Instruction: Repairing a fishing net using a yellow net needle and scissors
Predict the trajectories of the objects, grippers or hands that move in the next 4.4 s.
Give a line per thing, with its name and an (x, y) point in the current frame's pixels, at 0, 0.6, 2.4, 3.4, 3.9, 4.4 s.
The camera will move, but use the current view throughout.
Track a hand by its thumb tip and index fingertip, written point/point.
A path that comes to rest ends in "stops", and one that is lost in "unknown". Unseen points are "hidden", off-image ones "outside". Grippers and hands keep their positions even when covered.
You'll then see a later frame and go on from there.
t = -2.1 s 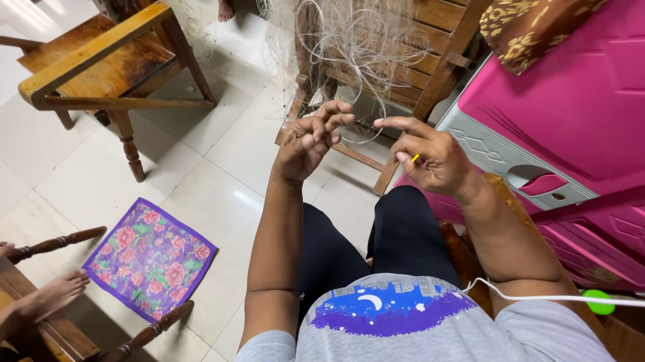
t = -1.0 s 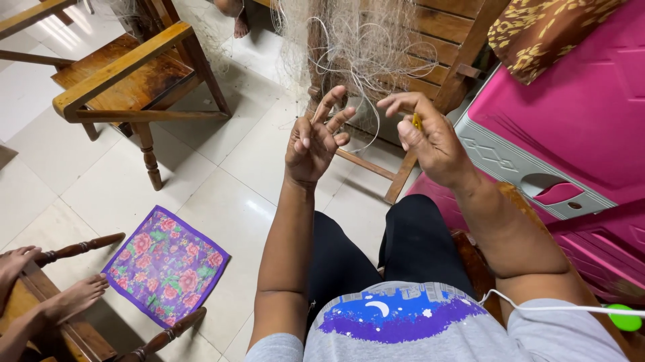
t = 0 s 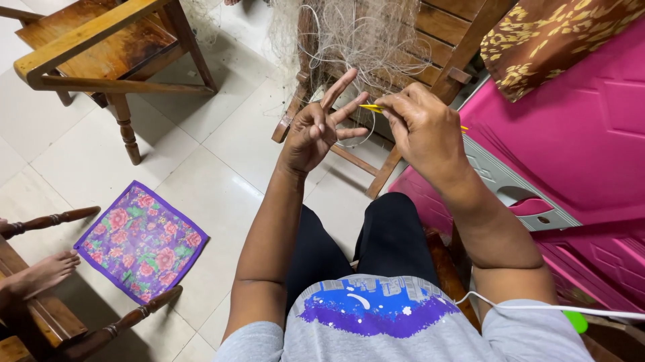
yellow net needle: (408, 116) (410, 116) (426, 40) (443, 96) (461, 108) (477, 109)
translucent white fishing net: (355, 42) (357, 45) (356, 57) (357, 57) (361, 57) (364, 59)
left hand: (316, 134)/(323, 133) (321, 141)/(329, 141) (318, 119)/(319, 125) (348, 125)/(325, 121) (339, 143)/(323, 130) (344, 151)/(322, 135)
right hand: (387, 112)/(380, 104) (388, 111)/(381, 105) (454, 67)/(465, 60) (404, 103)/(384, 89) (425, 108)/(405, 93) (453, 104)/(429, 90)

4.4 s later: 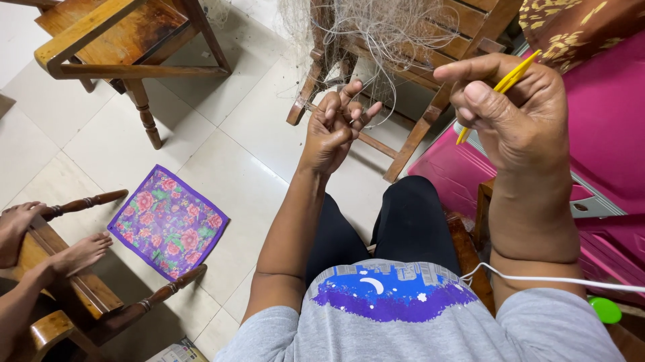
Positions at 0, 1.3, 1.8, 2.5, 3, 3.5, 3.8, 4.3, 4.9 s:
yellow net needle: (498, 90) (345, 177) (371, 122) (368, 112) (401, 182) (369, 175) (377, 171) (359, 197) (394, 111)
left hand: (354, 135)/(330, 120) (327, 110)/(328, 108) (335, 114)/(326, 110) (345, 101)/(338, 105) (362, 98)/(334, 106) (349, 104)/(327, 109) (341, 103)/(321, 109) (345, 100)/(323, 106) (344, 103)/(337, 106)
right hand: (469, 86)/(443, 70) (355, 173)/(322, 169) (372, 126)/(369, 113) (364, 112)/(363, 99) (383, 218)/(386, 206) (346, 174)/(332, 165) (356, 170)/(366, 123) (326, 183)/(309, 152) (347, 116)/(319, 99)

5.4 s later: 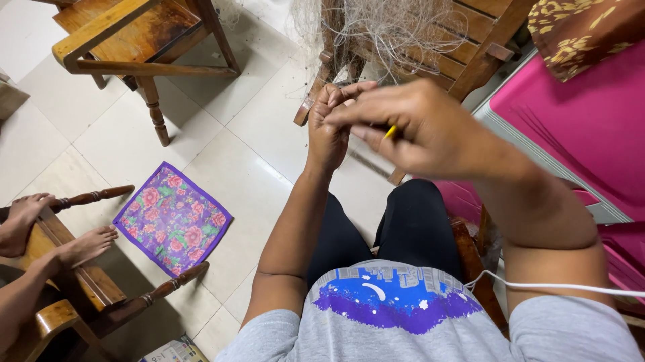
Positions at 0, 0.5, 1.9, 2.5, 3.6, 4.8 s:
yellow net needle: (391, 132) (350, 200) (416, 91) (394, 116) (402, 109) hidden
left hand: (352, 106)/(333, 108) (348, 101)/(327, 107) (341, 102)/(317, 117) (362, 108)/(333, 112) (356, 106)/(331, 115) (356, 91)/(332, 112)
right hand: (352, 137)/(325, 125) (313, 206)/(303, 198) (378, 88)/(365, 80) (366, 100)/(365, 100) (375, 104)/(374, 100) (431, 91)/(380, 57)

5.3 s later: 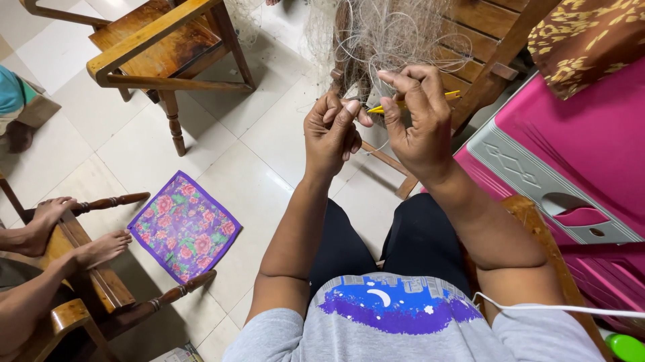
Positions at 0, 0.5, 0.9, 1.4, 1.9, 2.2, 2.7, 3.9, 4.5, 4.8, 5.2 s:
yellow net needle: (411, 103) (389, 110) (384, 128) (427, 161) (418, 202) (393, 197) (387, 127) (395, 123) (382, 128) (494, 101) (452, 125)
left hand: (352, 103)/(335, 121) (359, 105)/(337, 124) (362, 102)/(338, 122) (344, 96)/(344, 116) (363, 113)/(346, 132) (372, 132)/(339, 136) (346, 131)/(336, 134) (318, 122)/(348, 139) (340, 118)/(358, 136) (349, 116)/(365, 129) (349, 121)/(369, 132)
right hand: (387, 96)/(383, 74) (381, 110)/(394, 98) (395, 147)/(391, 138) (405, 164)/(402, 138) (382, 203)/(365, 204) (358, 213)/(340, 211) (395, 119)/(378, 118) (376, 125)/(383, 112) (387, 136)/(388, 129) (482, 105)/(490, 98) (423, 140)/(417, 141)

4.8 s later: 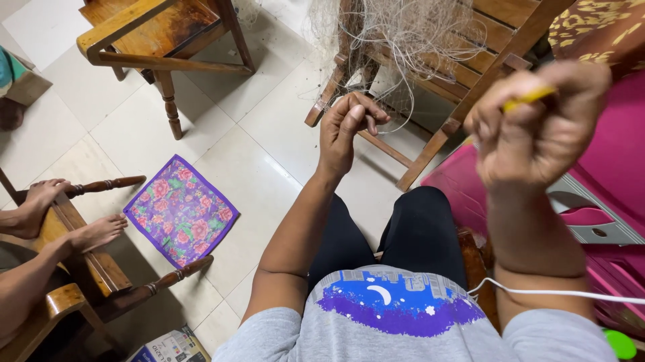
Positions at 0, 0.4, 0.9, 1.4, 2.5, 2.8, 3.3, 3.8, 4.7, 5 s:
yellow net needle: (527, 99) (470, 121) (479, 82) (412, 114) (416, 122) (419, 122) (419, 123) (414, 72) (385, 82) (391, 77)
translucent white fishing net: (405, 38) (406, 39) (392, 39) (385, 38) (381, 40) (384, 40) (388, 33) (374, 40) (359, 35) (362, 36)
left hand: (359, 107)/(374, 121) (359, 112)/(379, 125) (344, 111)/(350, 123) (335, 109)/(338, 116) (330, 120)/(325, 123) (332, 123)/(326, 125) (331, 124)/(326, 126) (322, 104)/(327, 107) (327, 113)/(333, 120) (327, 114)/(333, 121)
right hand: (514, 103)/(522, 95) (438, 136)/(432, 137) (444, 63)/(441, 66) (389, 107)/(384, 113) (400, 111)/(393, 116) (403, 110)/(395, 116) (403, 110)/(396, 115) (399, 77)/(380, 52) (347, 99)/(353, 109) (352, 93)/(355, 104)

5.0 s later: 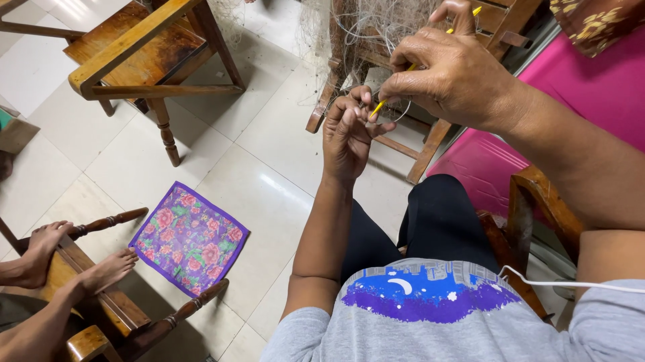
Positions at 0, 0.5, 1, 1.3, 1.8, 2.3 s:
yellow net needle: (423, 61) (431, 55) (442, 48) (446, 52) (429, 72) (416, 100)
translucent white fishing net: (381, 28) (383, 28) (387, 23) (387, 25) (391, 24) (398, 28)
left hand: (353, 111)/(358, 118) (346, 115)/(356, 125) (350, 125)/(356, 96) (351, 123)/(360, 90) (358, 128)/(364, 97) (356, 125)/(369, 95)
right hand: (385, 83)/(386, 94) (392, 70)/(395, 88) (414, 56)/(401, 79) (411, 61)/(404, 81) (402, 85)/(397, 95) (382, 116)/(383, 115)

